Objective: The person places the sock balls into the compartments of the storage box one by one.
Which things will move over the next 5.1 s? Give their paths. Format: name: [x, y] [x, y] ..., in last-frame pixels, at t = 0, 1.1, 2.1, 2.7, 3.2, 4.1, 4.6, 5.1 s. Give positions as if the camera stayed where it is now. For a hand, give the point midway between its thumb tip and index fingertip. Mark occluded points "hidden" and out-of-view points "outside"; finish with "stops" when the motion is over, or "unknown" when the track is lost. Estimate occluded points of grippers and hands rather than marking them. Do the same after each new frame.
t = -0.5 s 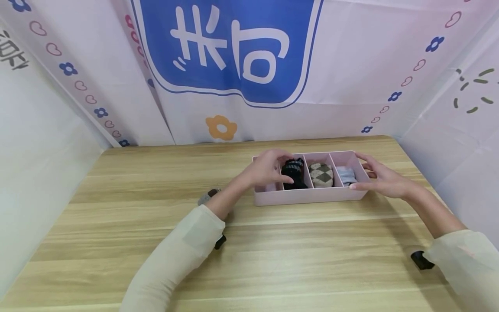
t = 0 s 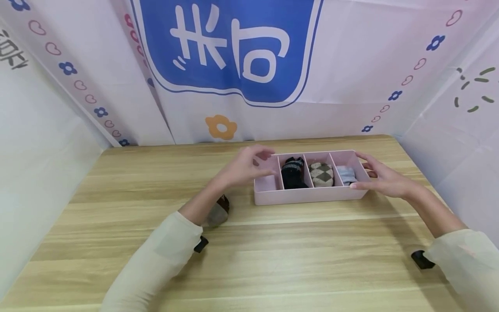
brown and gray sock ball: [218, 211] [218, 211] [215, 207] [216, 205] [216, 205] [216, 204] [216, 203] [220, 201]
left hand: [268, 163] [228, 177] [214, 196] [212, 203] [212, 205] [215, 203] [217, 203] [219, 201]

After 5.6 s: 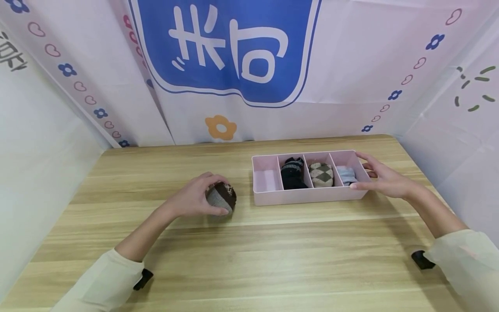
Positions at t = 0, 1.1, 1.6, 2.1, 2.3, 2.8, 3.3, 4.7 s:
brown and gray sock ball: [221, 198] [230, 189] [237, 182] [251, 169] [257, 167] [264, 165] [264, 170] [267, 177]
left hand: [222, 197] [229, 189] [234, 181] [246, 168] [252, 165] [260, 164] [263, 167] [266, 177]

